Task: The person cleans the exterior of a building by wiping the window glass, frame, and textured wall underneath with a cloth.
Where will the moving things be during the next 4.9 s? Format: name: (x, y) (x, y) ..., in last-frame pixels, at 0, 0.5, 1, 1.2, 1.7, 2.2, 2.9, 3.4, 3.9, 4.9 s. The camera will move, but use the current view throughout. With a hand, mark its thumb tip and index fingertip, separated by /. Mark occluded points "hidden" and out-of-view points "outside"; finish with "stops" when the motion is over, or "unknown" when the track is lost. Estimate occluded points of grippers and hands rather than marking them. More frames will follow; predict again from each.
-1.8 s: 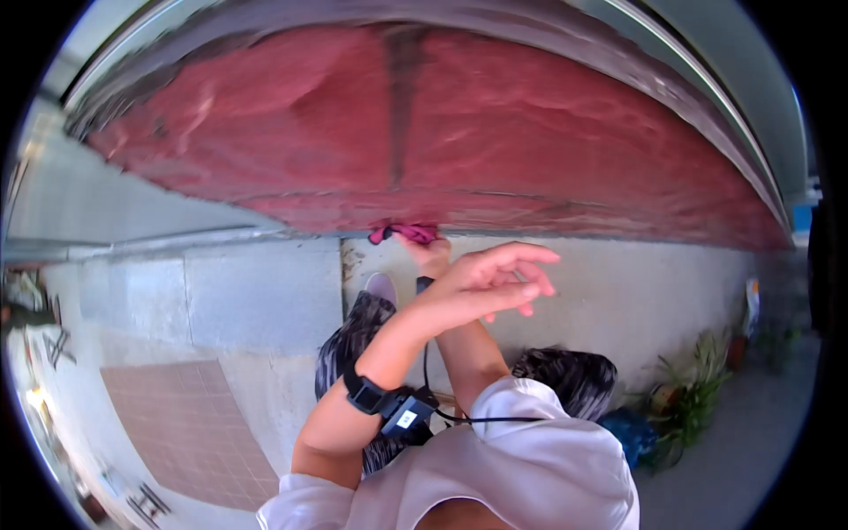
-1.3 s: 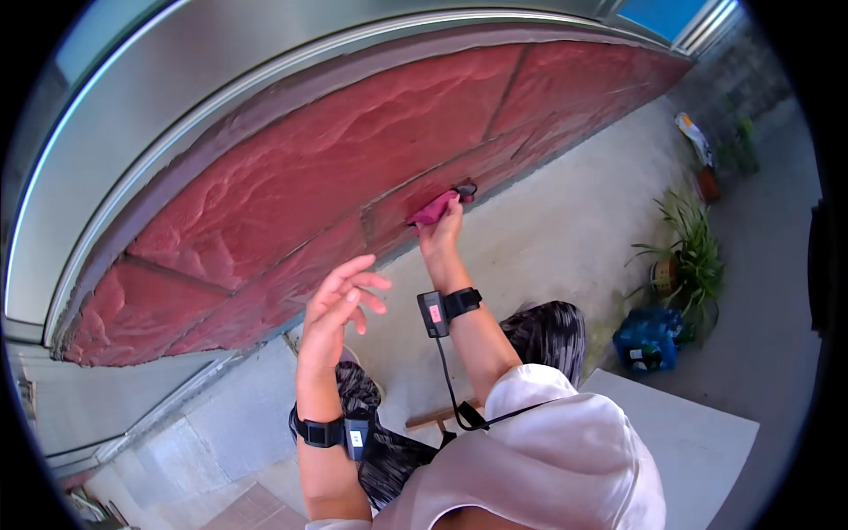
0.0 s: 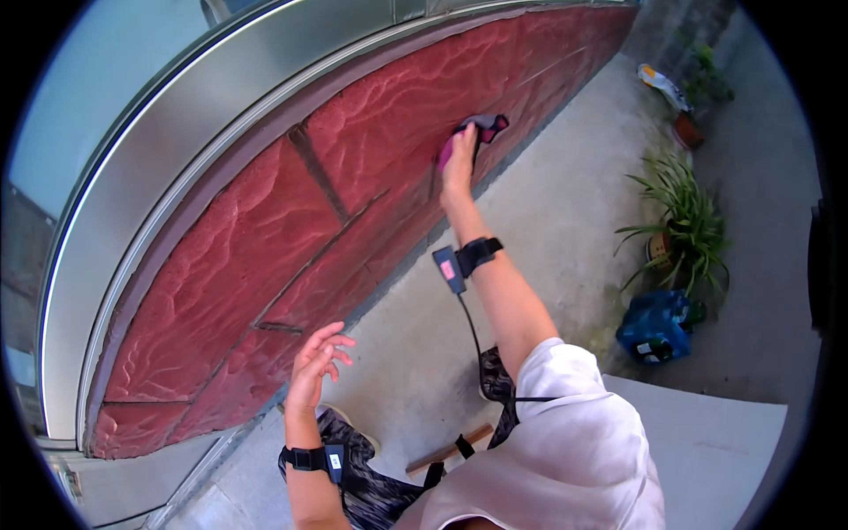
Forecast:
pink and grey cloth: (470, 135) (436, 200) (474, 149) (454, 185) (375, 275) (455, 358) (490, 331) (496, 332) (496, 335) (495, 307)
left hand: (330, 341)/(339, 323) (338, 344)/(346, 324) (338, 357)/(347, 334) (338, 354)/(348, 332) (336, 344)/(344, 328) (419, 351)/(421, 330) (479, 292)/(478, 293) (506, 296)/(504, 312) (484, 305)/(490, 306) (488, 299)/(462, 279)
right hand: (469, 125)/(481, 113) (437, 187)/(444, 184) (470, 145)/(481, 138) (451, 175)/(459, 173) (409, 251)/(394, 242) (492, 330)/(467, 316) (510, 344)/(505, 327) (534, 290)/(533, 286) (552, 293)/(542, 275) (506, 292)/(497, 286)

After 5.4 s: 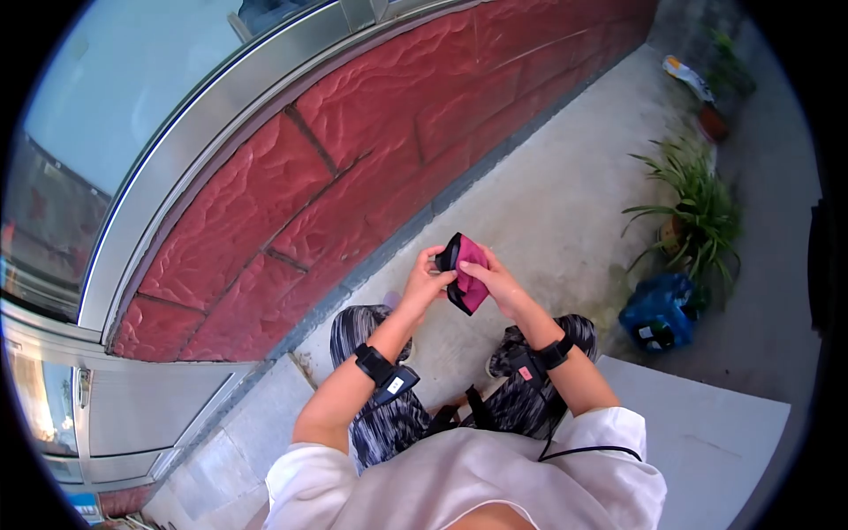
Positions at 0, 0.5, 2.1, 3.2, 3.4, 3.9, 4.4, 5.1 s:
pink and grey cloth: (464, 273) (535, 288) (473, 281) (464, 297) (464, 282) (471, 324) (505, 355) (635, 183)
small wooden folding stool: (448, 409) (448, 409) (452, 410) (481, 410) (477, 413) (464, 426) (449, 434) (503, 400)
left hand: (454, 268)/(441, 245) (523, 295)/(525, 261) (466, 430)/(468, 427) (470, 419)/(465, 415) (466, 422)/(469, 409) (461, 437)/(461, 431) (470, 464)/(467, 461) (504, 426)/(505, 431)
right hand: (466, 258)/(470, 240) (529, 275)/(524, 261) (467, 280)/(471, 263) (458, 294)/(460, 293) (459, 279)/(462, 280) (464, 315)/(469, 321) (498, 343)/(502, 350) (630, 172)/(625, 185)

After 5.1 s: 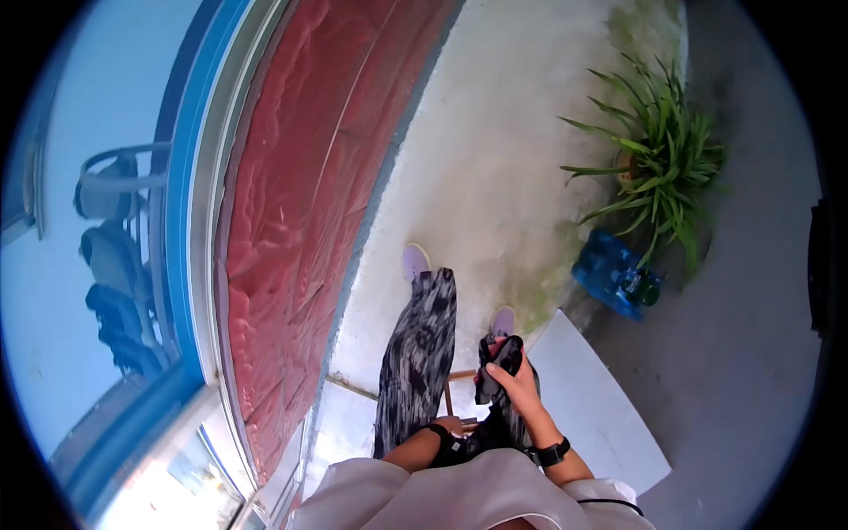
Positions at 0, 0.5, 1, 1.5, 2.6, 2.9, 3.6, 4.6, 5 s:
pink and grey cloth: (498, 362) (509, 223) (509, 130) (478, 125) (428, 125) (436, 126) (423, 166) (265, 16) (260, 22)
small wooden folding stool: (460, 404) (454, 360) (525, 302) (521, 262) (499, 247) stops
left hand: (456, 434)/(462, 428) (488, 368)/(478, 372) (539, 304)/(541, 282) (533, 270)/(533, 254) (445, 154)/(442, 143) (437, 141)/(427, 123) (409, 148)/(403, 171) (418, 169)/(410, 165) (421, 169)/(412, 160)
right hand: (489, 363)/(497, 341) (498, 223)/(501, 202) (501, 130)/(499, 121) (476, 126)/(474, 121) (436, 93)/(424, 95) (449, 99)/(432, 99) (421, 130)/(401, 139) (257, 63)/(244, 26) (258, 71)/(243, 39)

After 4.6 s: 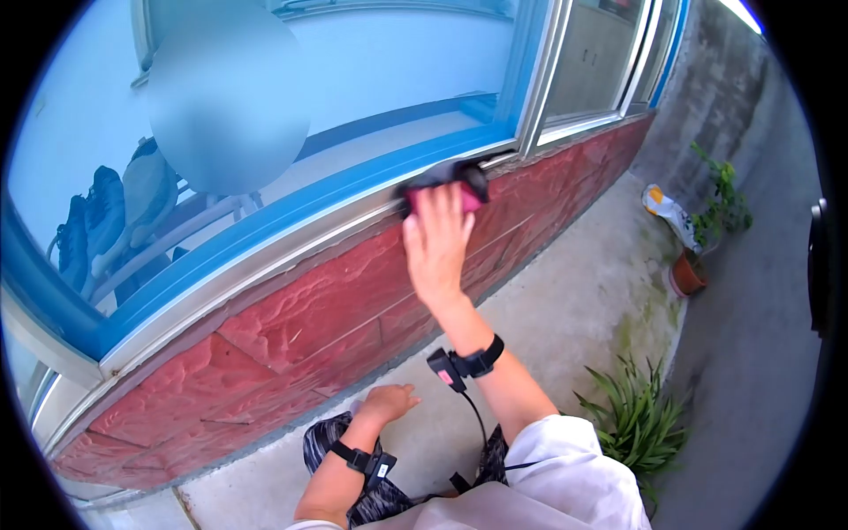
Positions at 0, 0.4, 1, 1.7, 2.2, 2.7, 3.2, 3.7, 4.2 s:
pink and grey cloth: (443, 191) (438, 192) (477, 213) (483, 225) (476, 252) (501, 230) (520, 197) (535, 187) (541, 185)
left hand: (419, 396)/(411, 388) (422, 397)/(415, 386) (418, 396)/(409, 388) (420, 397)/(415, 386) (423, 399)/(417, 387) (424, 395)/(421, 381) (428, 394)/(425, 380) (429, 395)/(423, 386) (433, 391)/(427, 380)
right hand: (408, 218)/(424, 182) (404, 224)/(416, 190) (456, 212)/(482, 194) (459, 231)/(476, 209) (458, 251)/(474, 236) (499, 213)/(514, 204) (514, 189)/(525, 172) (536, 175)/(543, 161) (539, 174)/(551, 162)

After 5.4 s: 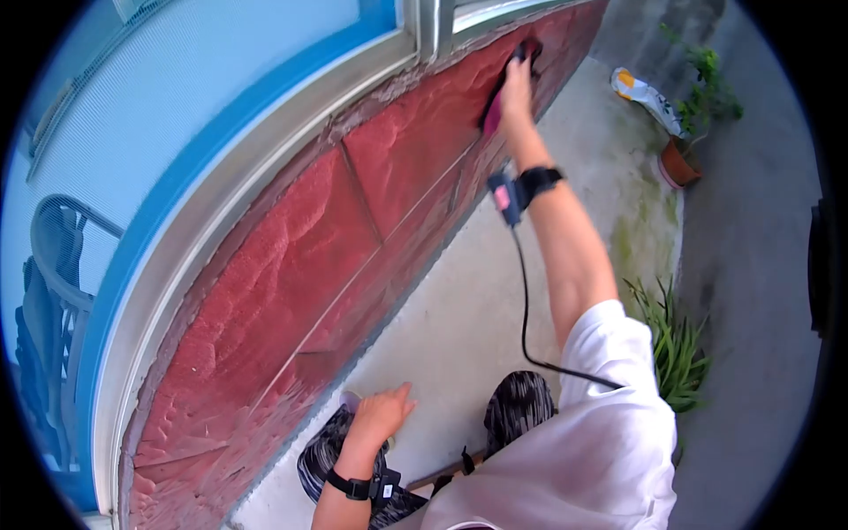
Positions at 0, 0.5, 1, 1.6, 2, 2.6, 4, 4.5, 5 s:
pink and grey cloth: (511, 79) (457, 158) (381, 197) (205, 444) (183, 425) (271, 380) (455, 181) (300, 369) (208, 496)
left hand: (415, 394)/(408, 378) (419, 394)/(410, 377) (402, 407)/(392, 398) (361, 410)/(357, 400) (352, 425)/(358, 420) (370, 432)/(362, 423) (365, 427)/(358, 421) (310, 440)/(286, 415) (213, 527)/(198, 511)
right hand: (527, 39)/(535, 30) (440, 151)/(464, 137) (353, 186)/(397, 151) (220, 449)/(192, 435) (196, 435)/(167, 417) (272, 379)/(275, 363) (443, 178)/(448, 156) (286, 380)/(289, 349) (209, 511)/(201, 489)

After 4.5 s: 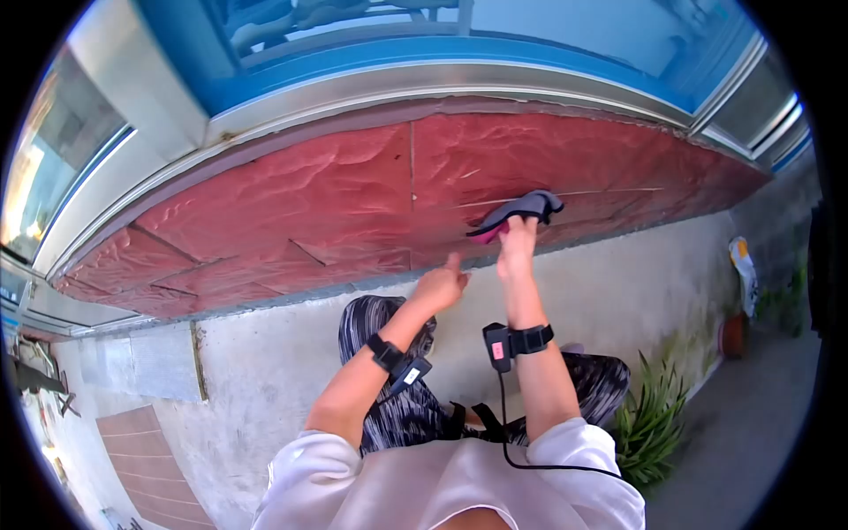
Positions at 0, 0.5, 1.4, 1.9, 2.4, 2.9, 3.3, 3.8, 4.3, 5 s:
pink and grey cloth: (514, 213) (332, 240) (420, 224) (431, 226) (476, 229) (326, 262) (433, 255) (505, 224) (328, 269) (513, 313)
left hand: (466, 268)/(453, 241) (296, 271)/(281, 251) (434, 257)/(452, 231) (414, 248)/(437, 234) (449, 250)/(475, 244) (308, 281)/(318, 266) (424, 264)/(440, 251) (479, 252)/(494, 240) (324, 286)/(331, 273) (476, 313)/(488, 262)
right hand: (503, 211)/(513, 198) (310, 255)/(317, 233) (543, 325)/(540, 310) (523, 340)/(517, 332) (527, 347)/(521, 339) (520, 343)/(514, 335) (524, 340)/(519, 333) (526, 342)/(521, 334) (520, 344)/(515, 337) (573, 320)/(541, 304)

